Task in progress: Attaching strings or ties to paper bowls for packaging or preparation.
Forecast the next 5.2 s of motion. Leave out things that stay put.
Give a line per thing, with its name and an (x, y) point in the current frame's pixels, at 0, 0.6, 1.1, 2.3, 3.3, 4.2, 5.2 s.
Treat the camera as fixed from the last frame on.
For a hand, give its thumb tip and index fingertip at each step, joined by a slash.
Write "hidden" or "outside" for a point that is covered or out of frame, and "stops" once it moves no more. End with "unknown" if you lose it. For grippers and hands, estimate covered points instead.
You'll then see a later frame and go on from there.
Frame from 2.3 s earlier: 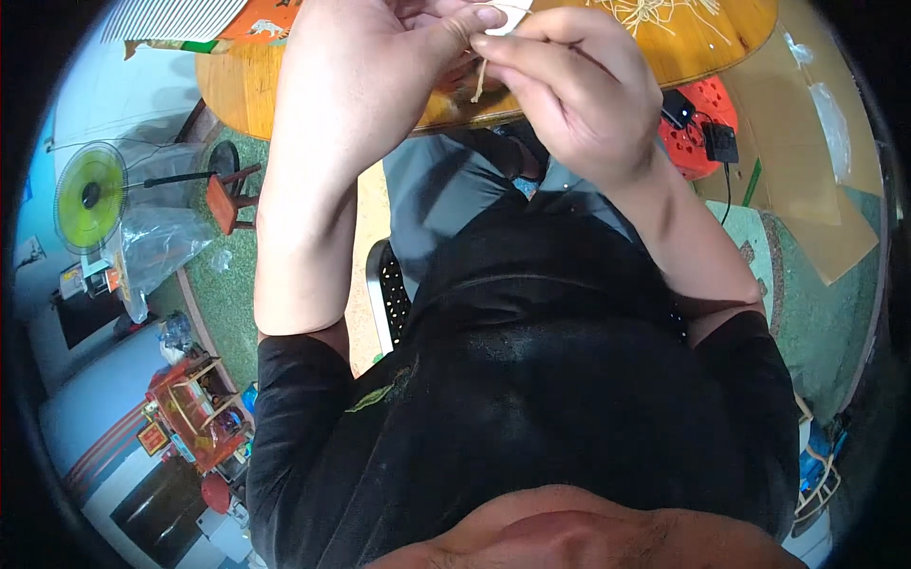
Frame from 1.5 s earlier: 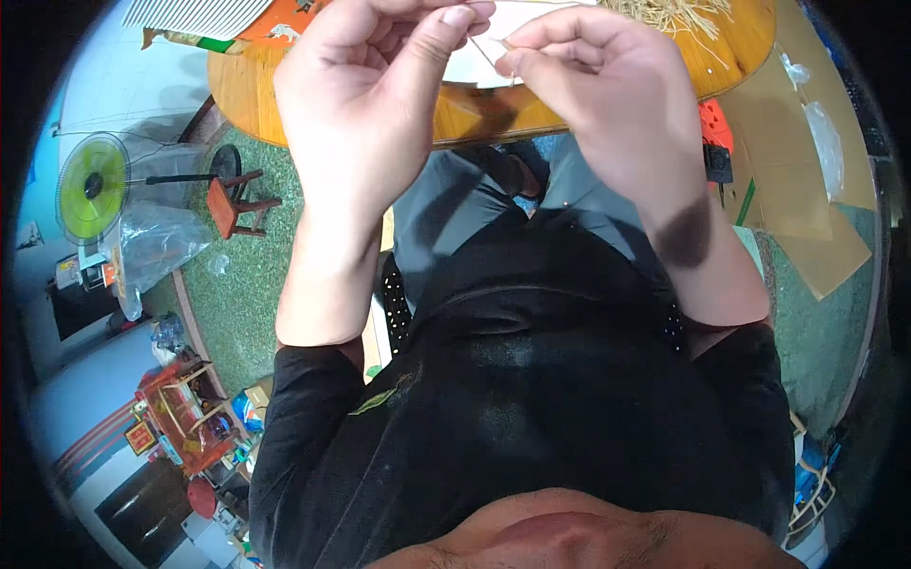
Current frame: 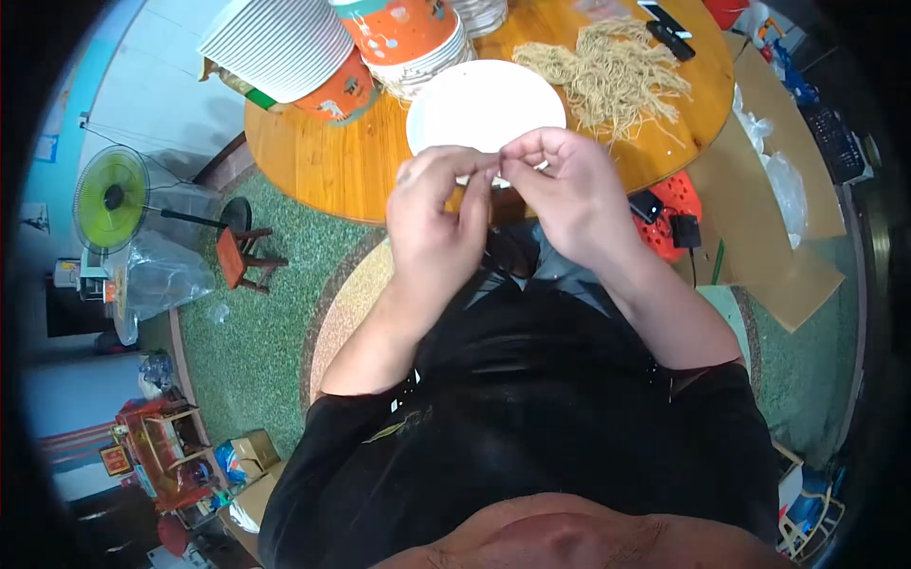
orange paper bowl with white interior: (485, 114) (485, 114) (485, 114) (485, 114) (485, 114) (447, 107) (477, 117)
beige twine string: (500, 165) (497, 160) (488, 177) (509, 165) (531, 153) (551, 163) (647, 141)
left hand: (486, 175)/(486, 167) (486, 175)/(476, 158) (482, 176)/(479, 171) (485, 166)/(488, 157) (495, 155)/(494, 157) (457, 161)/(448, 158) (415, 124)/(410, 85)
right hand: (509, 165)/(501, 163) (498, 166)/(493, 167) (501, 170)/(495, 174) (505, 179)/(505, 184) (523, 155)/(532, 154) (647, 147)/(646, 141) (756, 136)/(753, 124)

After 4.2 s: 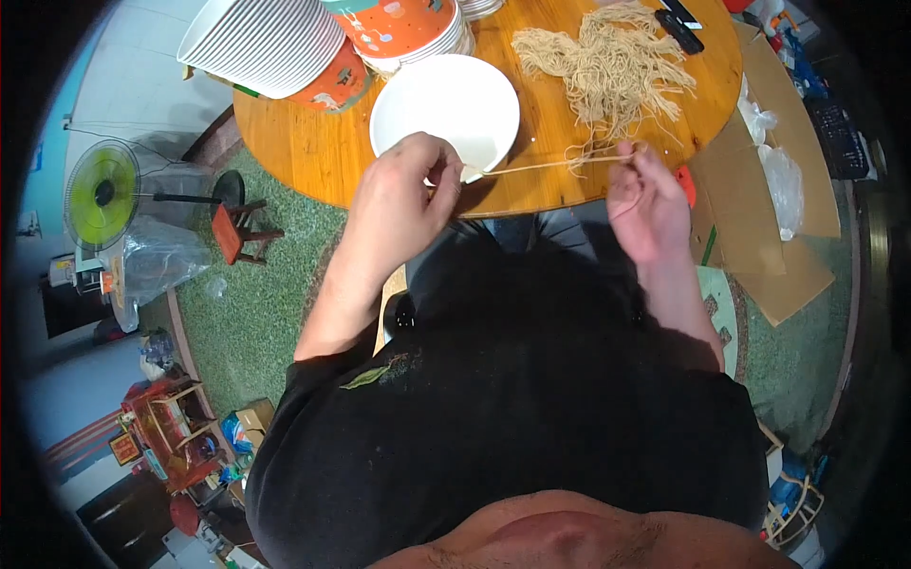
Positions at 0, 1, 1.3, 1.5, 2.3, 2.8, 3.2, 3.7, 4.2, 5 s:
orange paper bowl with white interior: (446, 114) (476, 113) (459, 110) (461, 124) (449, 126) (471, 122) (458, 121) (465, 136) stops
beige twine string: (548, 165) (646, 137) (661, 136) (669, 141) (690, 156) (700, 113) (566, 135) (548, 175) (532, 182) (531, 175)
left hand: (456, 169)/(447, 165) (413, 121)/(407, 78) (394, 134)/(382, 91) (385, 156)/(421, 109) (442, 186)/(429, 168) (460, 173)/(463, 145) (495, 185)/(483, 156) (538, 194)/(537, 166) (519, 212)/(515, 206) (512, 220)/(515, 182)
right hand: (645, 155)/(644, 150) (758, 148)/(757, 134) (768, 150)/(763, 133) (766, 150)/(765, 131) (738, 189)/(739, 184) (798, 209)/(786, 195) (608, 163)/(597, 146) (573, 174)/(551, 160) (533, 218)/(546, 197) (514, 219)/(517, 217)

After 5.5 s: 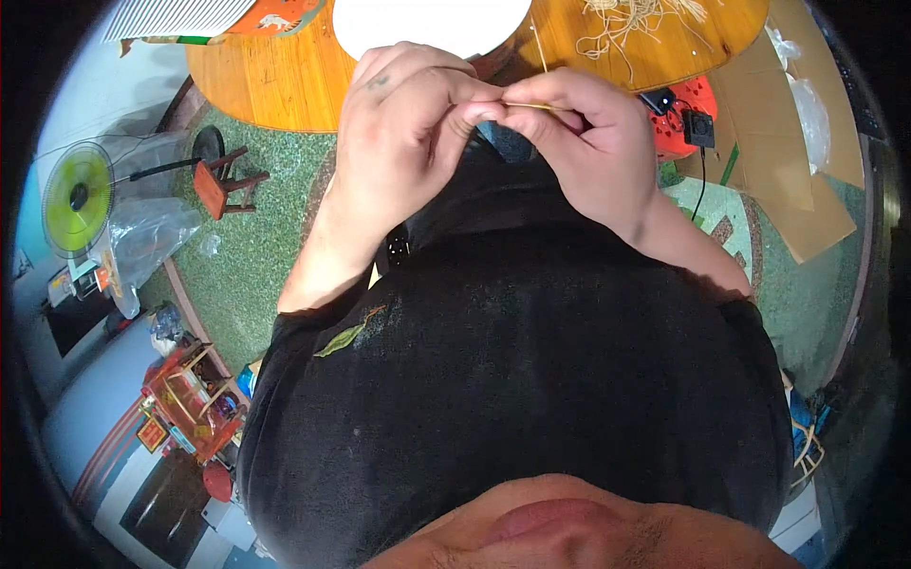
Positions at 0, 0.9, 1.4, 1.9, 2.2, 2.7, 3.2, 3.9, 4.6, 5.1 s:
orange paper bowl with white interior: (433, 23) (430, 29) (436, 34) (457, 40) (457, 40) (457, 40) (467, 51) (483, 52) (453, 26) (446, 28)
beige twine string: (530, 102) (512, 74) (515, 74) (520, 75) (528, 87) (526, 88) (530, 75) (540, 84) (563, 43) (552, 52)
left hand: (497, 108)/(487, 97) (480, 74)/(484, 41) (491, 78)/(494, 47) (501, 83)/(519, 35) (528, 93)/(537, 65) (499, 95)/(494, 72) (483, 52)/(501, 31) (491, 70)/(503, 67) (506, 63)/(494, 60) (505, 64)/(494, 55)
right hand: (510, 120)/(514, 106) (511, 87)/(521, 87) (512, 79)/(516, 84) (519, 84)/(521, 89) (521, 95)/(520, 94) (521, 93)/(521, 94) (521, 78)/(521, 80) (515, 80)/(516, 78) (602, 13)/(617, 13) outside/(567, 1)

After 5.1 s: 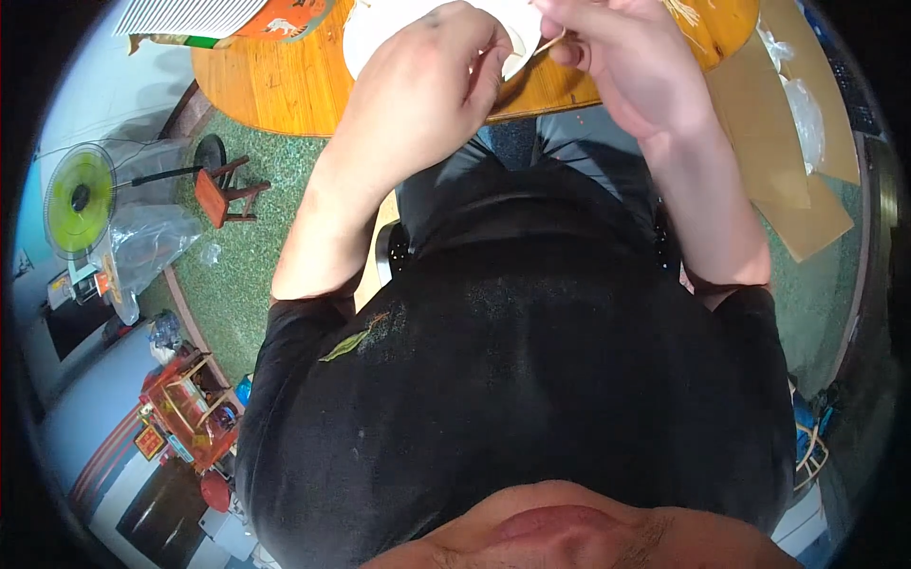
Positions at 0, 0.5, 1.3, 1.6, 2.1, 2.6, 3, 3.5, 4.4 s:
orange paper bowl with white interior: (444, 26) (444, 22) (467, 39) (489, 42) (492, 35) (502, 42) (515, 44) (531, 58) (540, 56)
beige twine string: (544, 47) (531, 49) (534, 56) (549, 53) (565, 57) (577, 77) (574, 62) (585, 64) (594, 70)
left hand: (500, 59)/(490, 51) (518, 71)/(513, 59) (534, 50)/(529, 41) (557, 66)/(562, 29) (557, 75)/(553, 60) (580, 88)/(580, 75) (558, 64)/(547, 66) (582, 49)/(586, 68) (582, 47)/(579, 59)
right hand: outside (532, 6)/(562, 9) (557, 58)/(574, 51) (551, 59)/(576, 29) (575, 61)/(604, 29) (587, 75)/(622, 39) (616, 69)/(626, 61) (612, 87)/(624, 70) (617, 77)/(638, 75)

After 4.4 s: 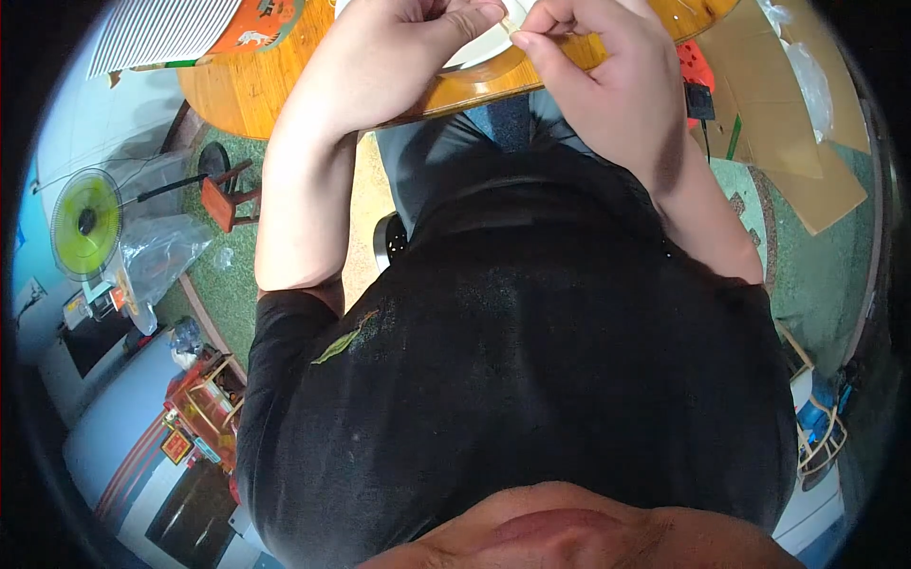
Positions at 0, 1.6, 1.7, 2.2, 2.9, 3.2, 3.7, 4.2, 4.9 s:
orange paper bowl with white interior: (453, 28) (480, 25) (482, 29) (471, 59) (469, 42) (465, 39) (475, 46) (468, 35) (458, 46)
beige twine string: (508, 28) (506, 22) (506, 22) (519, 32) (542, 65) (557, 82) (588, 67) (573, 82) (574, 100)
left hand: (499, 9)/(499, 22) (497, 3)/outside outside (541, 5)/outside (531, 56)/(549, 35) (559, 89)/(563, 68) (567, 71)/(584, 32) (594, 66)/(593, 53) (511, 128)/(515, 108)
right hand: (526, 29)/(547, 21) (540, 40)/(541, 36) (533, 25)/(533, 31) (528, 36)/(520, 45) (580, 85)/(567, 75) (586, 79)/(585, 68) (608, 58)/(614, 55) (586, 76)/(602, 68) (613, 79)/(630, 78)

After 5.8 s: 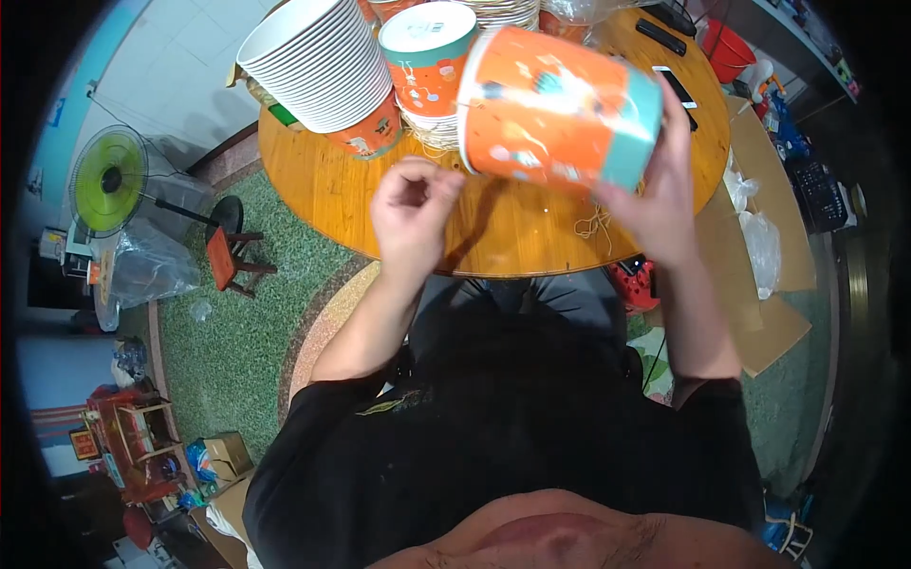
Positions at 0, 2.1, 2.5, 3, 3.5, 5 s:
orange paper bowl with white interior: (558, 114) (449, 98) (449, 98) (449, 98) (449, 98) hidden
orange paper bowl with white interior: (289, 27) (223, 32) (459, 170) (479, 162) (480, 165) (465, 185)
beige twine string: hidden hidden hidden hidden (589, 196) (512, 251)
left hand: (460, 179)/(445, 174) (158, 98)/(145, 88) (452, 226)/(455, 219) (476, 218)/(486, 197) (492, 236)/(499, 223) (494, 259)/(502, 245)
right hand: (590, 178)/(647, 80) (553, 231)/(559, 210) (621, 216)/(625, 212) (610, 189)/(609, 182) (599, 195)/(600, 195) (538, 252)/(540, 242)

